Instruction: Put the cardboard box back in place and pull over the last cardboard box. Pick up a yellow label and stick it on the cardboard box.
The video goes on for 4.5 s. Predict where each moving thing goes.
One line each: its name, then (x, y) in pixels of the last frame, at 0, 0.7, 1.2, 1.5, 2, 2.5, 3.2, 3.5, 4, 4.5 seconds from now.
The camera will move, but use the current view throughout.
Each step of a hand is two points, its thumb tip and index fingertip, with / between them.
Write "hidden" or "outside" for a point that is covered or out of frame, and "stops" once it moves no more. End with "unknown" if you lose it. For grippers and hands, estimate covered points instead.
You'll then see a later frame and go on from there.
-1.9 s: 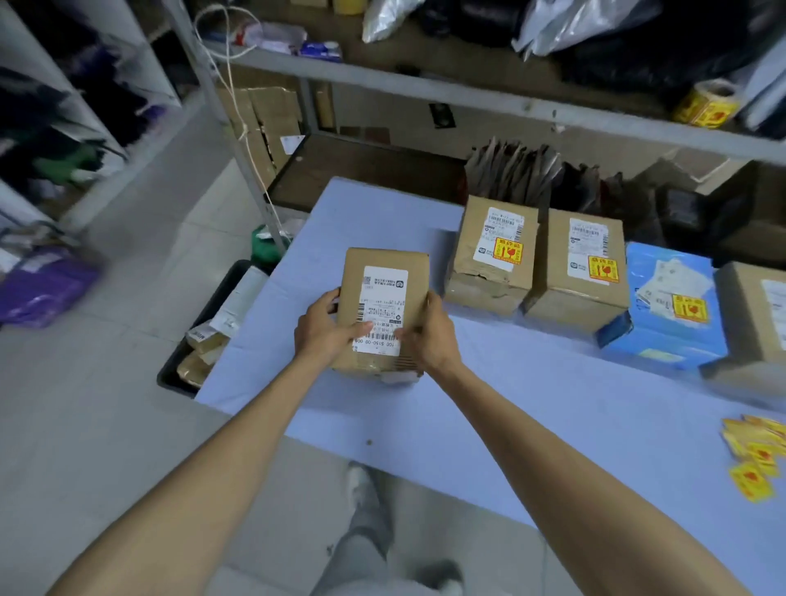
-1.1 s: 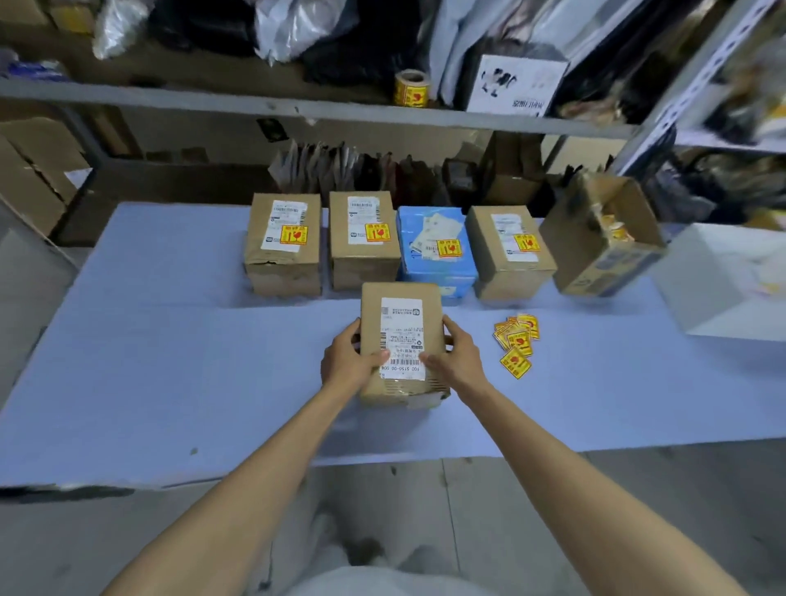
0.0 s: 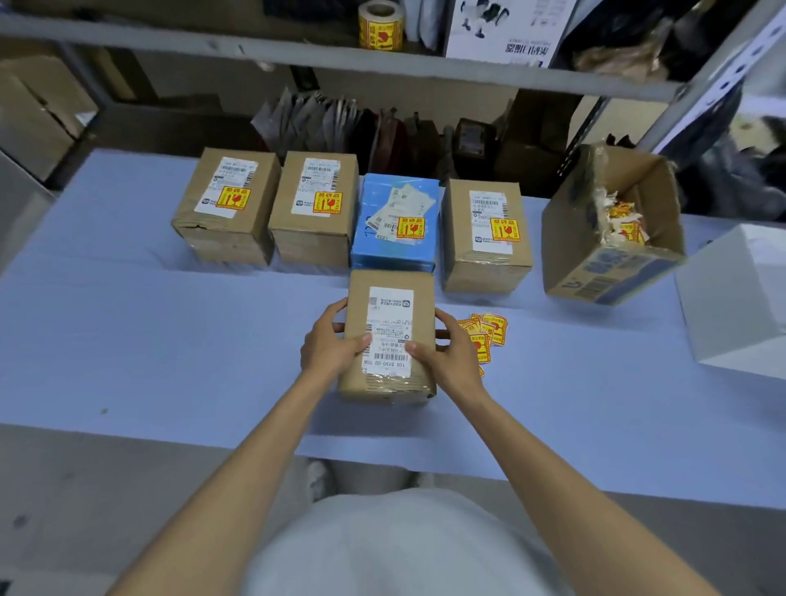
yellow fragile label: (461, 369) (461, 369) (456, 372) (457, 373) (462, 331) (404, 306) (401, 316) (410, 313) (390, 308) (384, 304)
left hand: (370, 335)/(349, 300) (368, 337)/(346, 300) (368, 336)/(343, 299) (367, 334)/(344, 300) (362, 336)/(353, 287) (393, 299)/(393, 294) (377, 304)/(378, 304) (386, 313)/(388, 314) (382, 305)/(386, 307) (373, 295)/(377, 303)
right hand: (406, 342)/(429, 306) (467, 345)/(481, 335) (460, 381)/(478, 368) (457, 379)/(481, 371) (457, 340)/(469, 334) (404, 306)/(410, 303) (398, 304)/(402, 295) (408, 294)/(412, 284) (387, 299)/(383, 305) (398, 303)/(394, 301)

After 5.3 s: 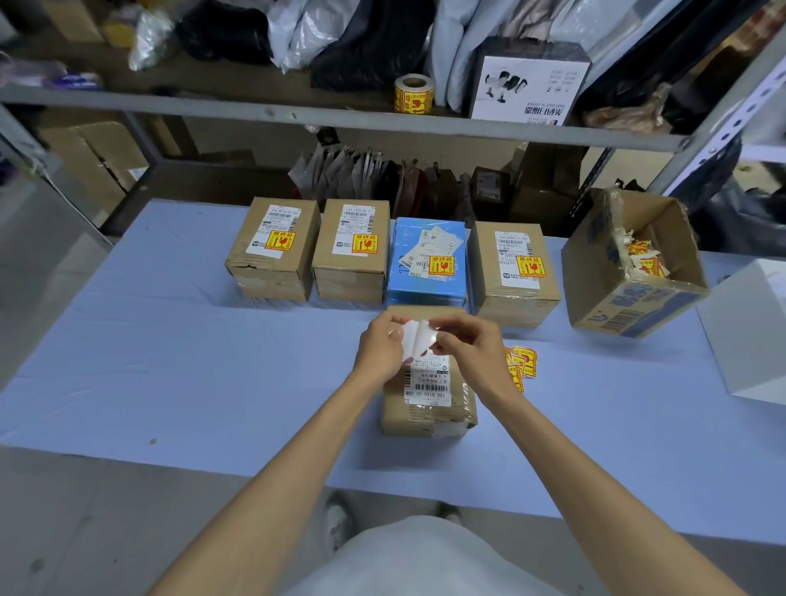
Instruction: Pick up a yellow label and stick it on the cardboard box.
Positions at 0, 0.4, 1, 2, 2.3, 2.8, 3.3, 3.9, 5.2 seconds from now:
yellow fragile label: (422, 338) (424, 332) (438, 326) (431, 320) (430, 323) (427, 334) (444, 356) (452, 373) (446, 376)
left hand: (395, 324)/(408, 319) (392, 314)/(395, 343) (391, 302)/(388, 338) (418, 324)/(414, 323) (422, 325)/(417, 327) (416, 334)/(410, 333) (431, 356)/(412, 353) (439, 372)/(420, 366) (440, 374)/(436, 369)
right hand: (440, 336)/(430, 324) (450, 330)/(438, 320) (461, 324)/(450, 312) (458, 307)/(452, 308) (447, 319)/(446, 319) (444, 334)/(444, 336) (458, 357)/(457, 355) (465, 374)/(482, 361) (453, 378)/(447, 363)

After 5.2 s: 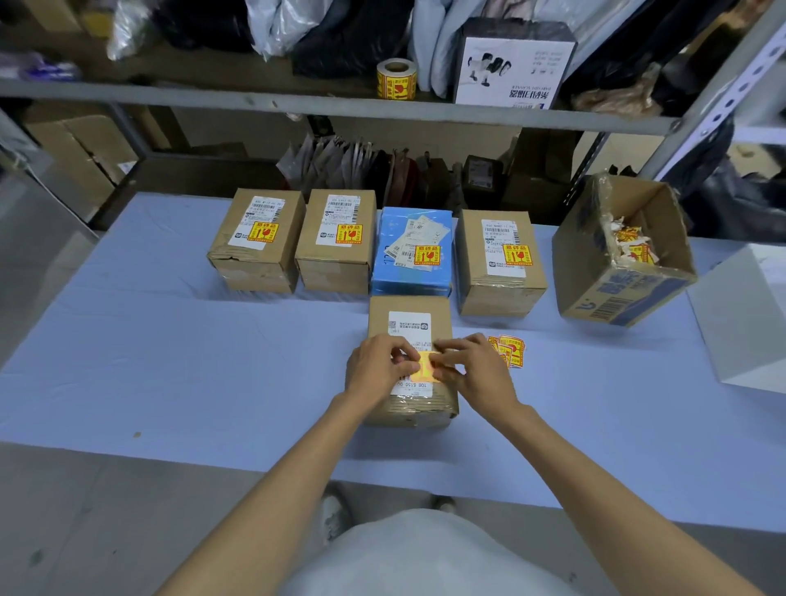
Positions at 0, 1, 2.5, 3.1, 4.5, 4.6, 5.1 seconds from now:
white label backing paper: hidden hidden (439, 265) (459, 260) hidden hidden hidden
left hand: (421, 364)/(418, 359) (395, 362)/(412, 350) (442, 274)/(436, 266) (463, 266)/(454, 252) (614, 215)/(597, 212) (581, 222)/(567, 221) (416, 311)/(412, 287)
right hand: (435, 368)/(430, 353) (441, 355)/(432, 344) (444, 270)/(436, 259) (466, 258)/(462, 253) (649, 207)/(641, 203) (617, 214)/(610, 210) (466, 301)/(469, 292)

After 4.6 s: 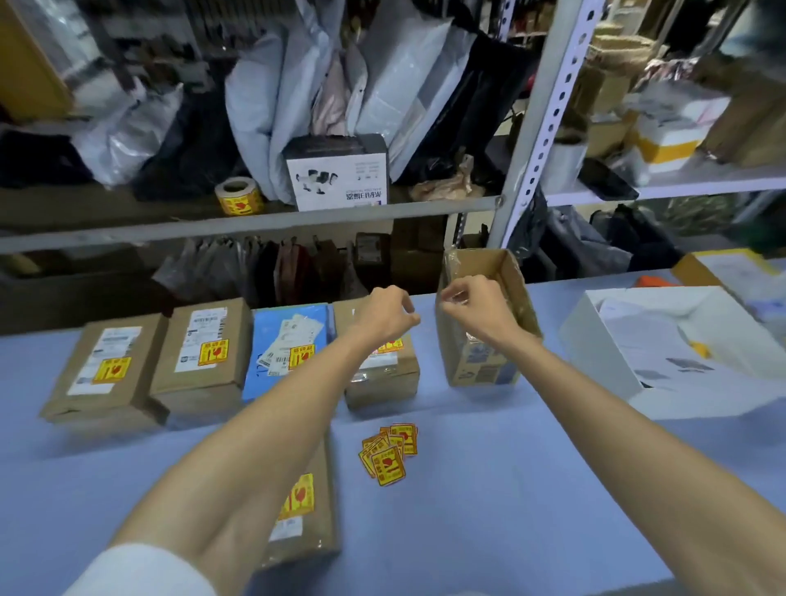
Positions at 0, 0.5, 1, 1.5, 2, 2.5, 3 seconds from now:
brown cardboard box with white shipping label: (292, 498) (292, 498) (285, 496) (137, 541) outside outside outside
yellow fragile label: (298, 496) (298, 496) (297, 502) (146, 549) outside outside outside
left hand: (418, 314)/(410, 312) (272, 440)/(269, 411) (255, 532)/(236, 494) (93, 587)/(69, 548) outside outside outside
right hand: (445, 304)/(440, 299) (319, 420)/(326, 406) (286, 509)/(320, 462) (118, 559)/(174, 485) outside outside outside

